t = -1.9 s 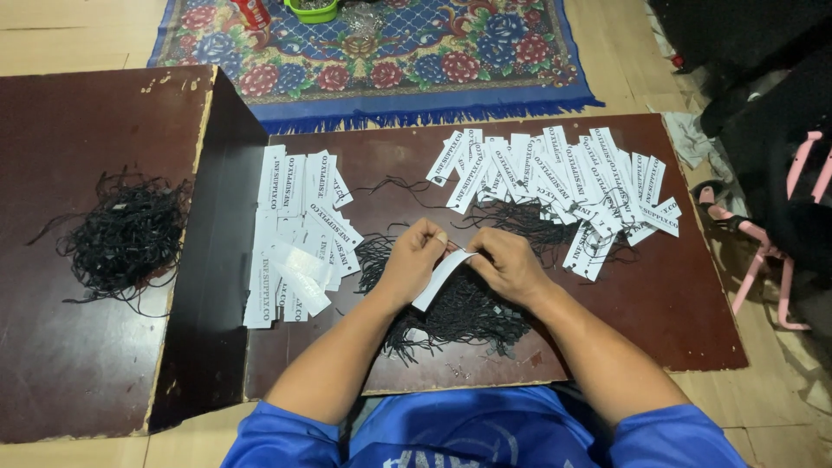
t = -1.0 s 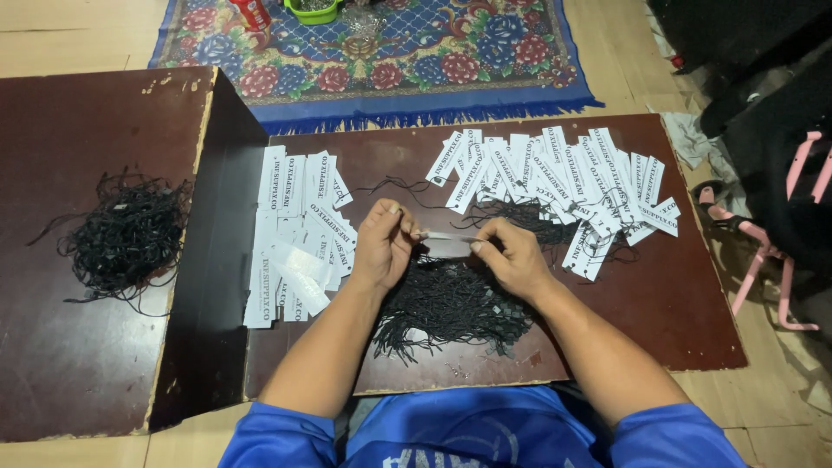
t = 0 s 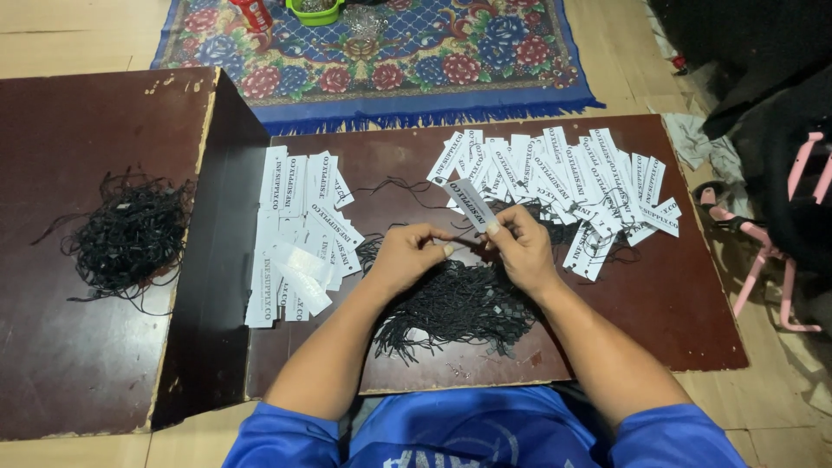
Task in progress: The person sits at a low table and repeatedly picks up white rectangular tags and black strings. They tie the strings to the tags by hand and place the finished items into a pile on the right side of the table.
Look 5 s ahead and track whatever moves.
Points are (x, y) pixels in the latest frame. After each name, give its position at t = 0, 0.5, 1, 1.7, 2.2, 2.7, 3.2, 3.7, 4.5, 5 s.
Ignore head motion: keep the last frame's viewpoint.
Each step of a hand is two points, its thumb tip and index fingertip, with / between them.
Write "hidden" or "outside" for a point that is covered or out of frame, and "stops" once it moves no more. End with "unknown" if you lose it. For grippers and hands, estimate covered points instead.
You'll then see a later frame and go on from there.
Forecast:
white printed tag: (471, 205) (482, 193) (499, 180) (495, 183) (484, 191) (467, 210) (442, 228) (458, 208) (555, 184) (560, 181)
black string: (465, 242) (470, 240) (469, 233) (466, 225) (460, 235) (469, 248) (470, 259) (469, 253) (557, 223) (564, 223)
left hand: (450, 256)/(451, 242) (441, 248)/(442, 247) (439, 242)/(439, 243) (431, 231)/(428, 233) (437, 233)/(433, 211) (463, 251)/(455, 253) (456, 261)/(458, 263) (453, 244)/(452, 247) (440, 235)/(437, 238) (437, 234)/(436, 233)
right hand: (489, 225)/(489, 230) (500, 220)/(498, 223) (511, 210)/(510, 213) (507, 211)/(510, 213) (485, 227)/(491, 222) (472, 239)/(477, 236) (468, 243)/(470, 241) (483, 229)/(481, 231) (593, 188)/(590, 190) (579, 188)/(575, 182)

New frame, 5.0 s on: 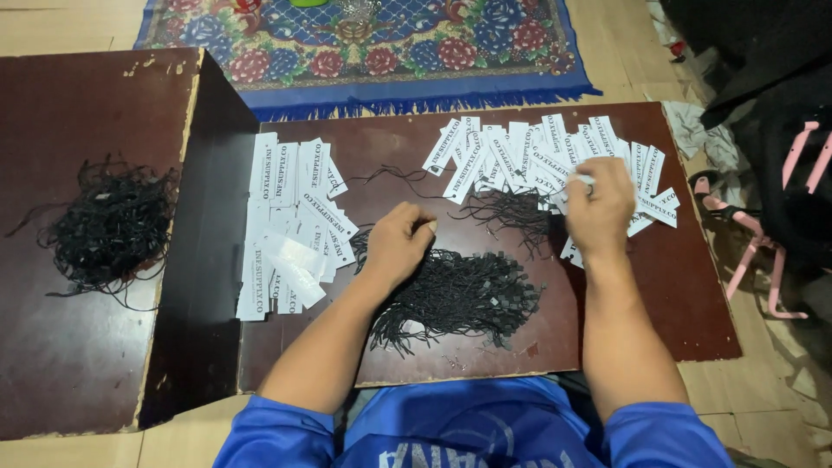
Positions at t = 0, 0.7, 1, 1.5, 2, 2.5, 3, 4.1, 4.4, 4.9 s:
black string: hidden (455, 256) (457, 252) (453, 258) (452, 250) (464, 247) (464, 248) (457, 197) (447, 211) (455, 225)
left hand: (433, 226)/(431, 224) (442, 251)/(436, 250) (444, 249)/(443, 249) (452, 250)/(451, 253) (441, 234)/(443, 225) (454, 258)/(457, 252) (459, 260)/(460, 258) (393, 197)/(401, 203) (398, 202)/(403, 199) (425, 218)/(431, 209)
right hand: (578, 179)/(574, 172) (493, 219)/(492, 220) (468, 242)/(464, 236) (458, 251)/(456, 248) (462, 246)/(466, 243) (472, 236)/(475, 225) (468, 233)/(478, 234) (527, 193)/(526, 192) (497, 218)/(493, 212) (489, 224)/(487, 221)

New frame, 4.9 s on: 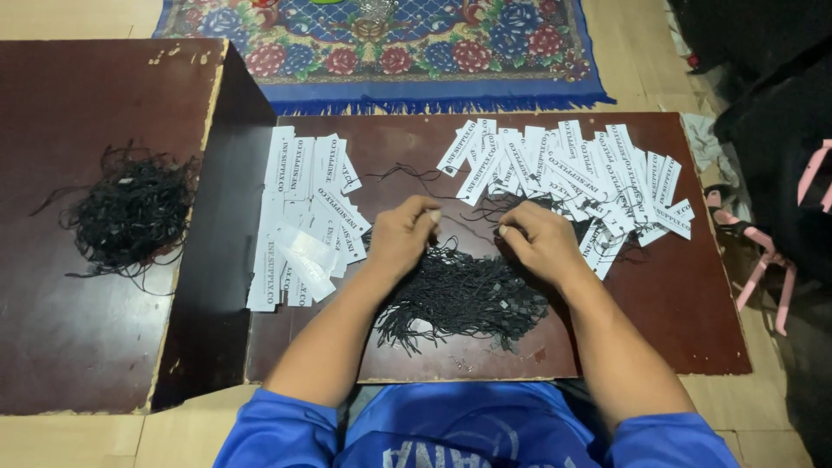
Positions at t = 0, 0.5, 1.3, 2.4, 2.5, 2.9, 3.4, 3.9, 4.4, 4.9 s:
white printed tag: hidden hidden hidden hidden hidden hidden (338, 210) (367, 188) (414, 222) (421, 225)
black string: (468, 226) (471, 250) (470, 241) (475, 242) (475, 241) (472, 240) (473, 241) (472, 240) (467, 242) (463, 239)
left hand: (439, 218)/(445, 209) (472, 244)/(481, 209) (428, 207)/(418, 181) (326, 186)/(306, 176) (323, 179)/(313, 166) (329, 231)/(300, 222) (322, 216)/(315, 217) (343, 175)/(342, 175) (415, 209)/(412, 177) (423, 212)/(421, 194)
right hand: (503, 227)/(501, 224) (470, 253)/(469, 252) (487, 231)/(488, 236) (490, 229)/(491, 235) (490, 227)/(490, 234) (485, 229)/(486, 233) (487, 228)/(488, 232) (485, 229)/(486, 232) stops

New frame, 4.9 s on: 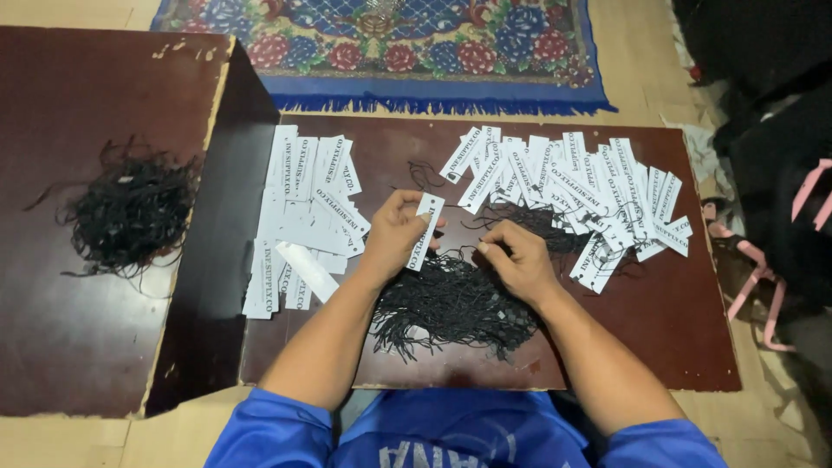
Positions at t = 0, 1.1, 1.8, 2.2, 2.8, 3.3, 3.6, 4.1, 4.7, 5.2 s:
white printed tag: (424, 231) (463, 268) (465, 288) (464, 287) (456, 287) (471, 230) (499, 201) (523, 183) (535, 170) (537, 174)
black string: (465, 247) (479, 248) (477, 254) (474, 254) (475, 252) (456, 231) (459, 224) (476, 220) (494, 211) (506, 218)
left hand: (427, 218)/(426, 200) (473, 260)/(479, 237) (469, 254)/(469, 258) (469, 251)/(470, 257) (463, 249)/(464, 255) (420, 210)/(419, 213) (404, 199)/(401, 204) (416, 205)/(413, 206) (432, 216)/(436, 197) (420, 232)/(421, 224)
right hand: (482, 241)/(483, 245) (482, 241)/(484, 249) (478, 254)/(476, 257) (476, 256)/(472, 252) (475, 258)/(477, 259) (491, 242)/(496, 247) (506, 230)/(509, 234) (544, 208)/(554, 197) (561, 201)/(566, 195) (549, 201)/(554, 191)

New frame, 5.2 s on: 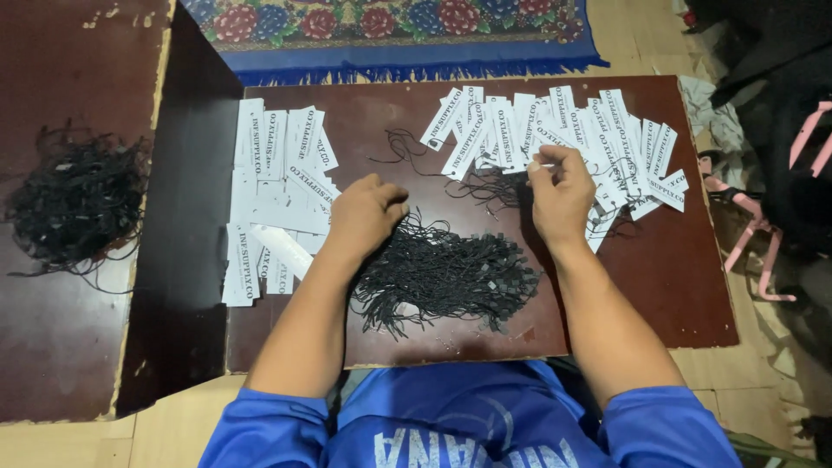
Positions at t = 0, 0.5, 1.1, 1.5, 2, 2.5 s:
white printed tag: (521, 135) (503, 133) stops
black string: hidden (413, 215) (430, 225) (455, 235) (469, 192) (456, 183)
left hand: (403, 207)/(403, 198) (405, 213)/(402, 209) (416, 216)/(410, 209) (454, 229)/(451, 227) (423, 206)/(425, 209) (395, 184)/(398, 173)
right hand: (536, 164)/(541, 153) (536, 165)/(538, 155) (459, 226)/(451, 224) (454, 237)/(452, 240) (526, 177)/(525, 179) (524, 179)/(523, 179)

